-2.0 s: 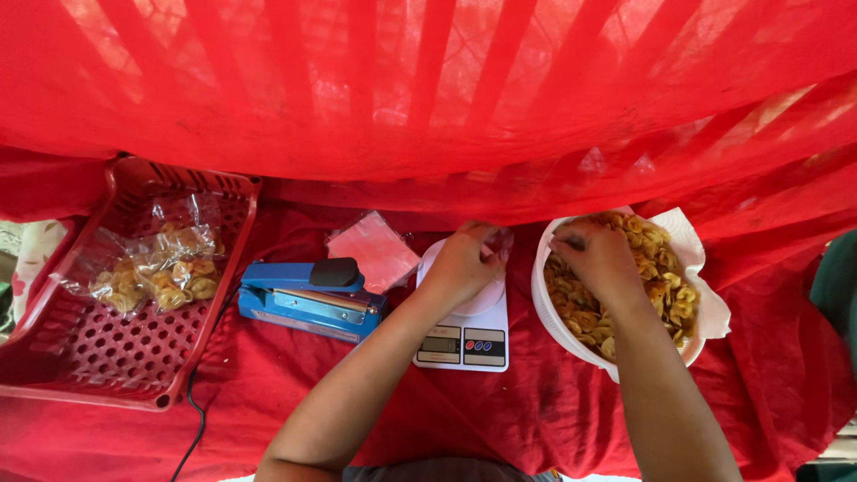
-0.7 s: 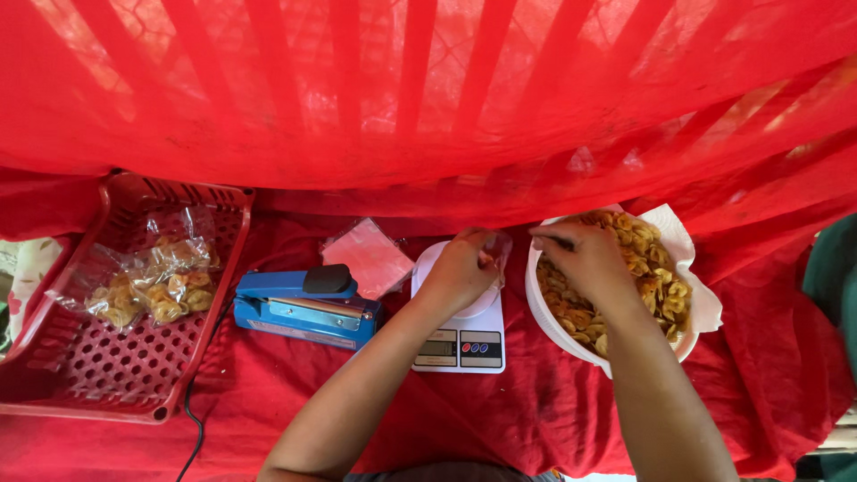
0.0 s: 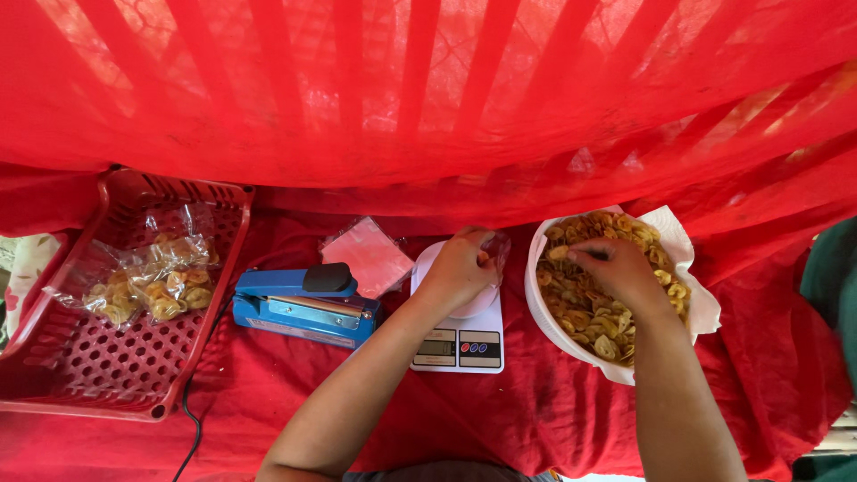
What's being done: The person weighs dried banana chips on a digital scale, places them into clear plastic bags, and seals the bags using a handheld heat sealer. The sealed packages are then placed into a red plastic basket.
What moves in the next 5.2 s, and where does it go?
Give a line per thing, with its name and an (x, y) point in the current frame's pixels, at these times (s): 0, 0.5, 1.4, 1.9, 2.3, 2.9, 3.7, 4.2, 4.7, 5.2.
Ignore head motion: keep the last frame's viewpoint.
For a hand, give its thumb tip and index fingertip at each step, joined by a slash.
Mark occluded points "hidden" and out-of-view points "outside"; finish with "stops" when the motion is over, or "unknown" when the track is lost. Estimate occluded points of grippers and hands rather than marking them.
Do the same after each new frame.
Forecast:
left hand: (493, 275)/(495, 235) (494, 267)/(493, 234) (484, 261)/(484, 227) (483, 259)/(482, 230) (486, 263)/(482, 232) (484, 258)/(485, 235) (484, 242)/(487, 222) (487, 254)/(491, 222) (484, 255)/(493, 229) (494, 267)/(504, 241)
right hand: (568, 256)/(569, 250) (550, 260)/(548, 251) (540, 265)/(539, 254) (552, 282)/(551, 275) (565, 265)/(563, 258) (515, 272)/(495, 256) (548, 255)/(545, 236) (589, 279)/(592, 274) (568, 295)/(570, 281) (563, 259)/(566, 252)

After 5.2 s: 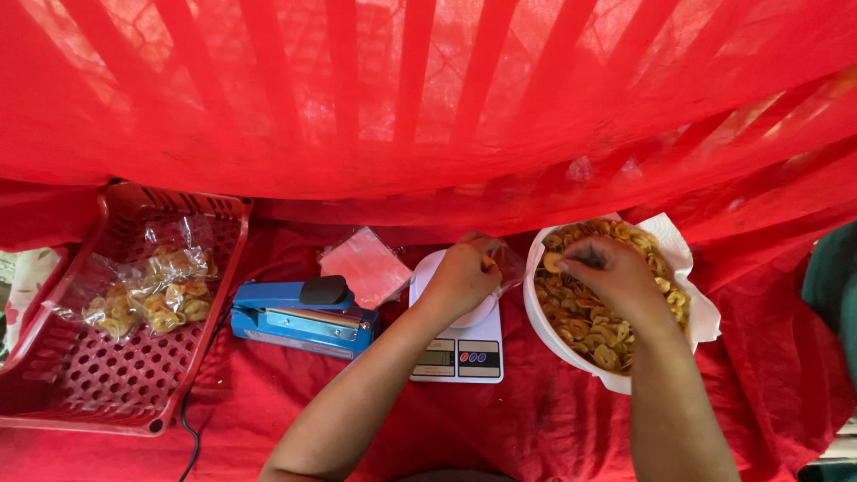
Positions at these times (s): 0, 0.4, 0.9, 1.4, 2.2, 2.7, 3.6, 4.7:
left hand: (493, 274)/(502, 248) (493, 268)/(499, 245) (493, 269)/(505, 244) (500, 275)/(513, 253) (491, 261)/(496, 232) (503, 269)/(510, 243) (493, 263)/(499, 235) (503, 266)/(505, 256)
right hand: (562, 266)/(565, 259) (615, 231)/(622, 219) (624, 262)/(629, 254) (537, 252)/(532, 246) (636, 253)/(650, 239) (582, 246)/(581, 236) (593, 272)/(599, 241) (604, 244)/(603, 232)

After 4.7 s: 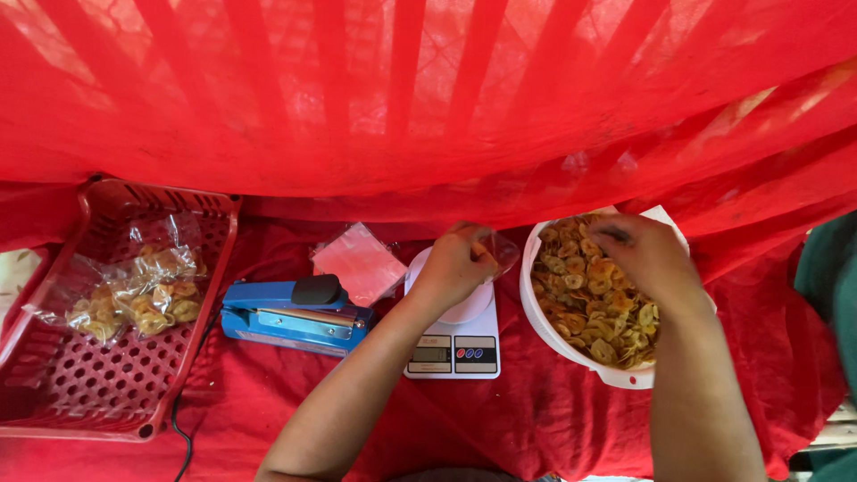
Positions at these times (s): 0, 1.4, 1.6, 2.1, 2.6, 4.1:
clear plastic bag of banana chips: (494, 253) (491, 253) (493, 257) (492, 255) (484, 250) (446, 280)
left hand: (493, 261)/(494, 250) (489, 259)/(488, 238) (491, 265)/(490, 236) (491, 250)/(492, 231) (478, 237)/(478, 221) (428, 328)/(447, 308)
right hand: (593, 237)/(592, 225) (587, 291)/(598, 276) (595, 261)/(598, 253) (508, 236)/(506, 224) (503, 270)/(496, 247) (490, 319)/(484, 309)

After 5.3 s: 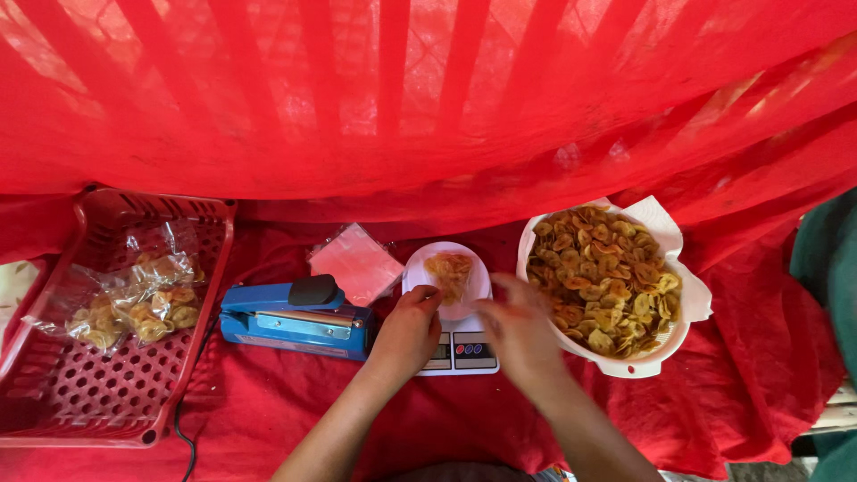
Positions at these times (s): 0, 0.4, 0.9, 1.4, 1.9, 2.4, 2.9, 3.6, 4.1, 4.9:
clear plastic bag of banana chips: (450, 276) (448, 275) (450, 278) (450, 281) (453, 278) (452, 281) (448, 280) (449, 280) (453, 276) (479, 293)
left hand: (435, 316)/(442, 293) (435, 318)/(442, 294) (433, 314)/(449, 296) (431, 329)/(453, 316) (426, 333)/(451, 308) (429, 333)/(452, 310) (412, 311)/(421, 299) (428, 331)/(451, 319) (429, 315)/(430, 288) (463, 283)/(458, 274)
right hand: (481, 317)/(479, 304) (457, 311)/(452, 292) (591, 273)/(588, 253) (512, 304)/(522, 300) (478, 320)/(472, 303) (541, 289)/(543, 277) (487, 351)/(492, 340) (543, 305)/(539, 275) (485, 318)/(478, 295) (499, 291)/(515, 288)

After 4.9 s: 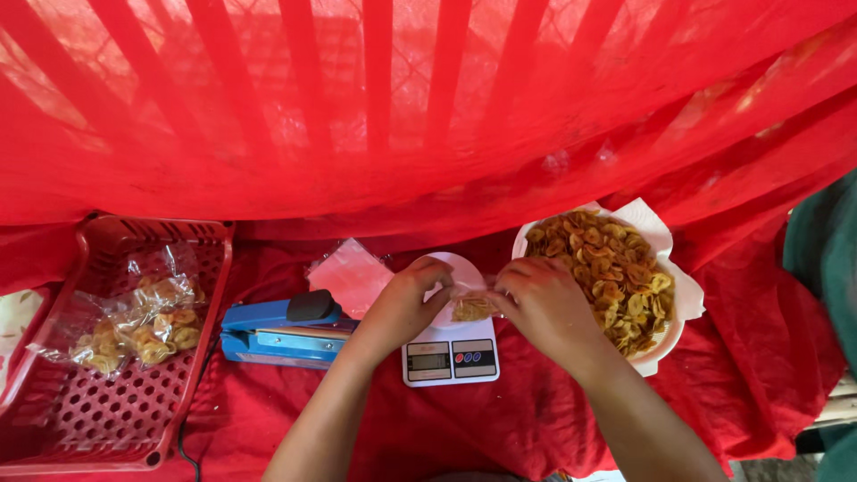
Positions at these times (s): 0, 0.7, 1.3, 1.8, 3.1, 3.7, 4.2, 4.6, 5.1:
clear plastic bag of banana chips: (470, 303) (479, 273) (476, 272) (471, 265) (424, 304) (309, 324) (295, 353) (283, 357) (273, 349)
left hand: (453, 293)/(448, 285) (459, 253)/(460, 239) (449, 252)/(466, 256) (436, 251)/(452, 249) (391, 289)/(403, 285) (288, 370)/(284, 346) (276, 372)/(273, 349) (265, 364)/(254, 343) (282, 359)/(253, 348)
right hand: (488, 300)/(503, 296) (507, 266)/(520, 229) (502, 256)/(490, 251) (501, 251)/(493, 243) (453, 285)/(436, 274) (320, 316)/(302, 296) (319, 362)/(286, 357) (317, 362)/(279, 359) (314, 361)/(273, 338)

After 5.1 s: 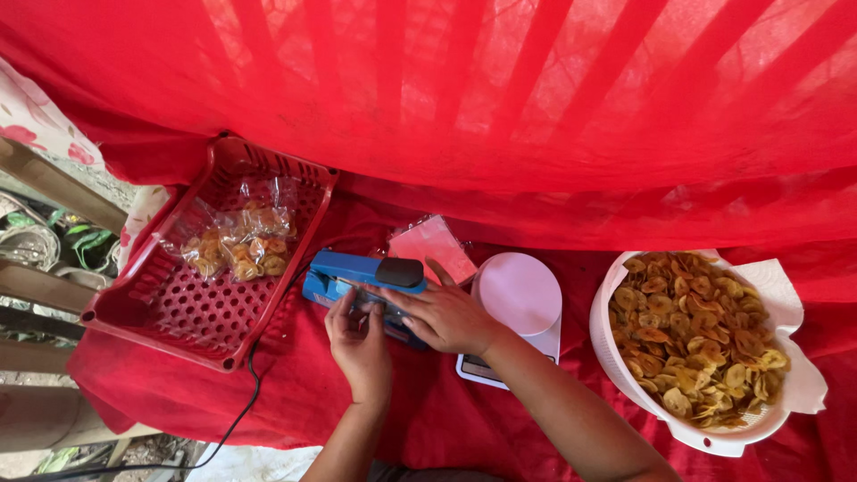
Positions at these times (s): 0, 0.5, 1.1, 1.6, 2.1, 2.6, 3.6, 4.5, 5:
right hand: (407, 320)/(378, 288) (387, 303)/(357, 279) (401, 315)/(372, 286) (417, 323)/(392, 294) (417, 322)/(391, 295) (391, 310)/(367, 283) (411, 309)/(392, 282) (417, 312)/(397, 288) (418, 309)/(399, 288)

